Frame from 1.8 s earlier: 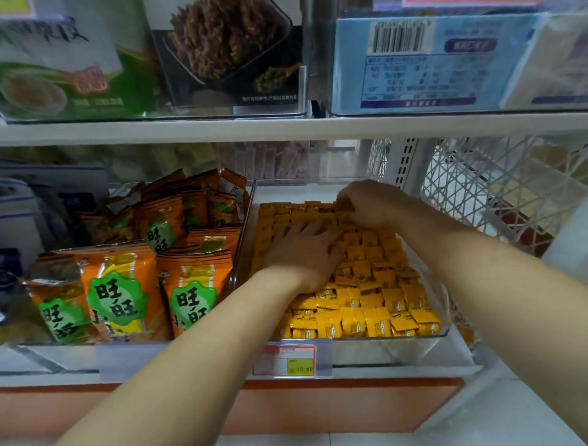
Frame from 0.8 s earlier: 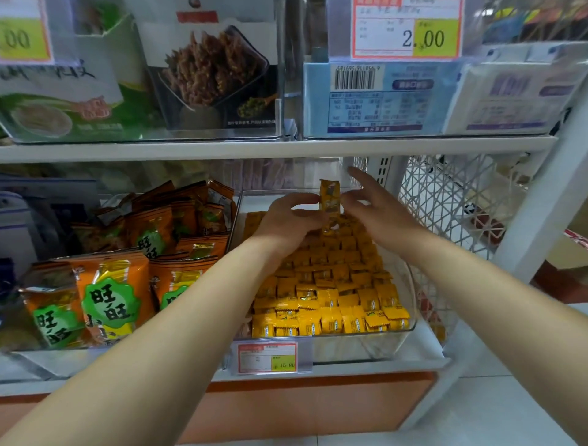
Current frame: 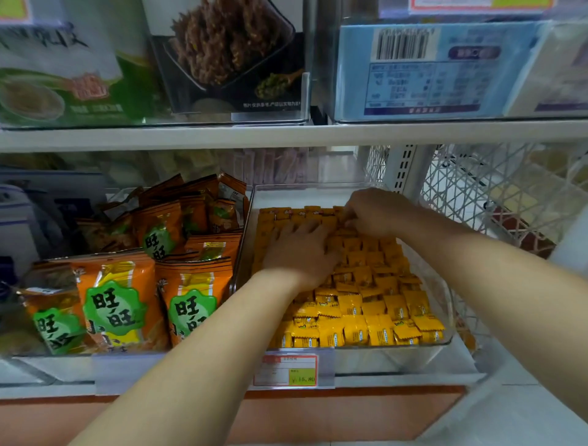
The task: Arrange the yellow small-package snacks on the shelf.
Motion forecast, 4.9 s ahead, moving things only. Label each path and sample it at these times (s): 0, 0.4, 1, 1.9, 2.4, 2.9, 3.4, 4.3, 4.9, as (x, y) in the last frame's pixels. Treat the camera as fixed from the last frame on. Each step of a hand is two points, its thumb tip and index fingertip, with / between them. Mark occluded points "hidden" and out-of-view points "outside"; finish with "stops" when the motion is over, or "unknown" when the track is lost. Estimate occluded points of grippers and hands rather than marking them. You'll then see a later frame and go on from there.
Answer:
small yellow snack packet: hidden (329, 220) (347, 215) (336, 195) (333, 200) hidden hidden hidden hidden
small yellow snack packet: hidden hidden hidden hidden hidden (315, 217) (317, 205) (329, 190) hidden
left hand: (340, 244)/(335, 221) (339, 245)/(336, 227) (335, 188)/(338, 208) (331, 245)/(319, 223) (332, 246)/(328, 223) (324, 244)/(310, 227) (325, 247)/(312, 231) (309, 234)/(291, 210) (312, 263)/(304, 228)
right hand: (344, 221)/(343, 224) (327, 223)/(327, 216) (360, 222)/(362, 219) (337, 198)/(341, 178) (337, 202)/(334, 185) (315, 219)/(311, 215) (325, 185)/(323, 186) (328, 186)/(338, 166) (309, 207)/(311, 215)

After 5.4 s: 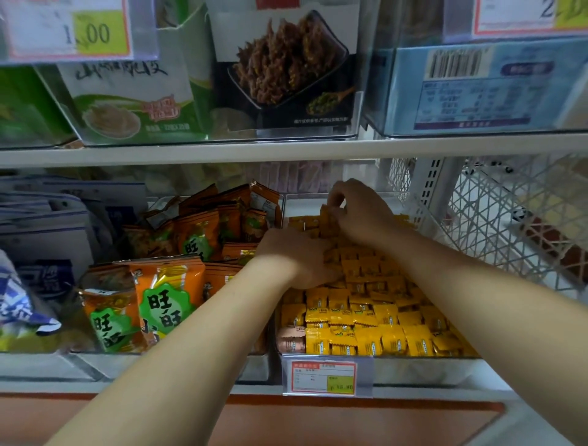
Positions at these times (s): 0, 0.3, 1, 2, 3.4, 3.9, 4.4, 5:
small yellow snack packet: (328, 222) (356, 218) (356, 203) (344, 205) hidden hidden hidden hidden
small yellow snack packet: hidden hidden hidden hidden (311, 225) (336, 220) (342, 226) (310, 226)
left hand: (346, 270)/(335, 240) (338, 234)/(328, 224) (343, 224)/(335, 201) (333, 264)/(324, 232) (332, 267)/(317, 246) (349, 216)/(330, 221) (341, 243)/(333, 224) (306, 256)/(303, 242)
right hand: (331, 207)/(329, 207) (381, 218)/(384, 218) (357, 195)/(369, 176) (346, 204)/(352, 188) (313, 219)/(309, 219) (351, 248)/(358, 247) (346, 210)/(346, 199) (312, 223)/(310, 220)

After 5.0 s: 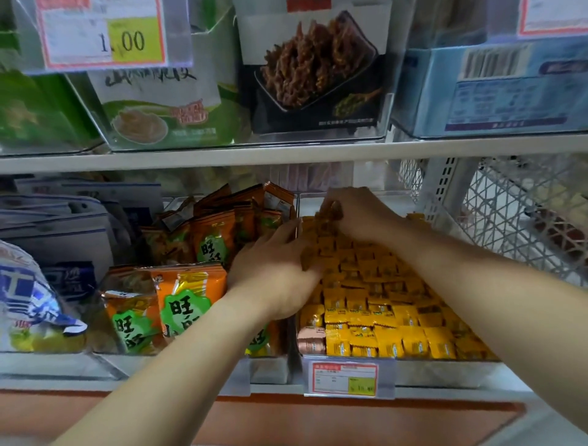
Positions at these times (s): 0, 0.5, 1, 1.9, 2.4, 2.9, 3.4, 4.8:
small yellow snack packet: hidden (310, 227) (334, 200) (318, 210) (311, 227) hidden hidden hidden
small yellow snack packet: hidden hidden hidden hidden hidden (308, 231) (322, 215) hidden
left hand: (324, 257)/(319, 242) (319, 257)/(317, 247) (319, 222)/(303, 208) (315, 259)/(303, 238) (307, 265)/(305, 233) (305, 264)/(303, 235) (334, 220)/(316, 222) (304, 263)/(302, 236)
right hand: (327, 223)/(324, 220) (310, 219)/(308, 220) (350, 219)/(357, 218) (318, 209)/(326, 191) (305, 235)/(311, 229) (309, 230)/(309, 230) (335, 257)/(340, 253) (329, 238)/(333, 242)

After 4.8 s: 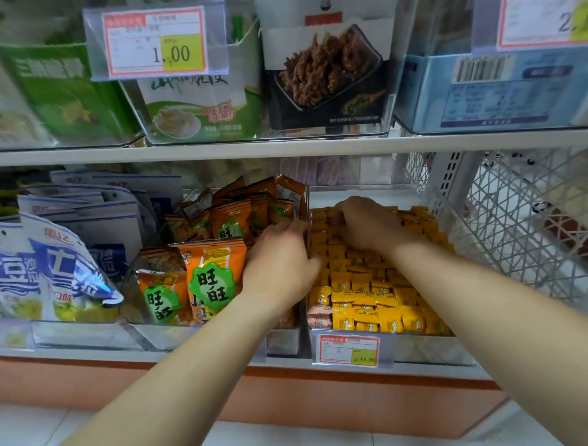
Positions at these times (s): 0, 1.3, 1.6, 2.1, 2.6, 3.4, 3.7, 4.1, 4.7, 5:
small yellow snack packet: (334, 225) (349, 202) (341, 231) hidden hidden hidden hidden hidden hidden hidden
small yellow snack packet: hidden hidden hidden (354, 223) (381, 210) (371, 198) (354, 218) hidden hidden hidden
small yellow snack packet: hidden hidden hidden hidden hidden hidden hidden (375, 227) (383, 202) (386, 234)
left hand: (314, 249)/(312, 224) (323, 244)/(314, 222) (321, 247)/(313, 226) (380, 264)/(348, 242) (379, 213)/(370, 222) (347, 269)/(339, 245) (341, 267)/(335, 245) (387, 254)/(367, 235) (375, 238)/(367, 231) (392, 235)/(379, 224)
right hand: (337, 228)/(341, 232) (351, 202)/(357, 186) (338, 234)/(329, 232) (354, 227)/(350, 226) (399, 224)/(402, 223) (379, 195)/(387, 177) (358, 218)/(351, 201) (373, 227)/(364, 223) (402, 199)/(403, 195) (403, 265)/(412, 263)

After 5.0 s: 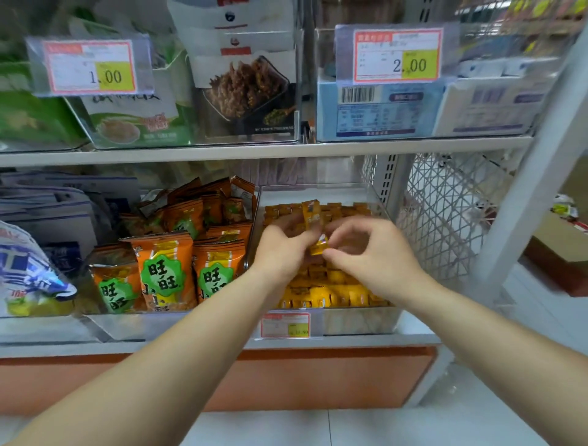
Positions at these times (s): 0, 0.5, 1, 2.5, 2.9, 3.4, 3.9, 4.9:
small yellow snack packet: (314, 225) (334, 195) (314, 209) hidden hidden hidden hidden hidden
small yellow snack packet: hidden hidden hidden (330, 216) (341, 198) (332, 208) hidden hidden
small yellow snack packet: hidden hidden hidden hidden hidden hidden (337, 220) (339, 208)
left hand: (321, 226)/(314, 217) (323, 236)/(307, 222) (324, 253)/(309, 233) (336, 229)/(334, 218) (335, 225)/(323, 210) (334, 245)/(329, 224) (345, 249)/(342, 228) (343, 227)/(334, 208)
right hand: (325, 250)/(330, 247) (338, 188)/(351, 170) (319, 212)/(309, 199) (347, 233)/(350, 223) (346, 192)/(352, 175) (337, 209)/(331, 195) (341, 223)/(332, 221) (348, 219)/(347, 208)

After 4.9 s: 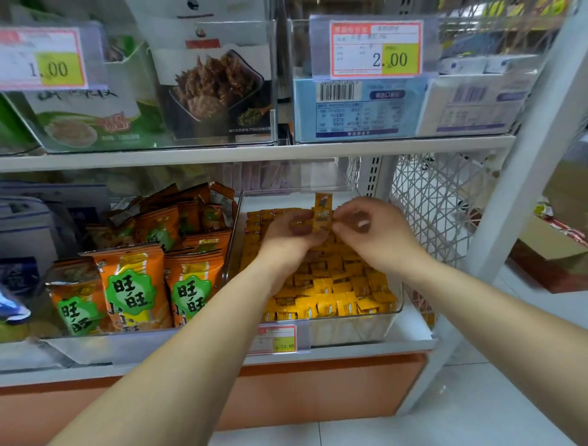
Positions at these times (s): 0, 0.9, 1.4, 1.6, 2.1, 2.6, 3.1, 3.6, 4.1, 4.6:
small yellow snack packet: (322, 212) (328, 228) hidden hidden hidden hidden hidden hidden hidden hidden
small yellow snack packet: hidden hidden (339, 221) (339, 215) (338, 203) (338, 202) (345, 216) hidden hidden hidden
small yellow snack packet: hidden hidden hidden hidden hidden hidden hidden (348, 218) (349, 208) (355, 192)
left hand: (327, 232)/(317, 213) (330, 251)/(324, 235) (347, 258)/(343, 235) (347, 257)/(341, 235) (341, 222)/(333, 205) (342, 246)/(338, 227) (343, 243)/(339, 218) (357, 254)/(352, 232) (351, 209)/(347, 211) (351, 227)/(341, 215)
right hand: (332, 224)/(330, 212) (325, 227)/(322, 228) (350, 222)/(337, 223) (345, 202)/(343, 201) (355, 202)/(353, 191) (342, 204)/(342, 182) (348, 211)/(345, 211) (357, 217)/(350, 221) (355, 238)/(355, 234) (361, 185)/(363, 169)

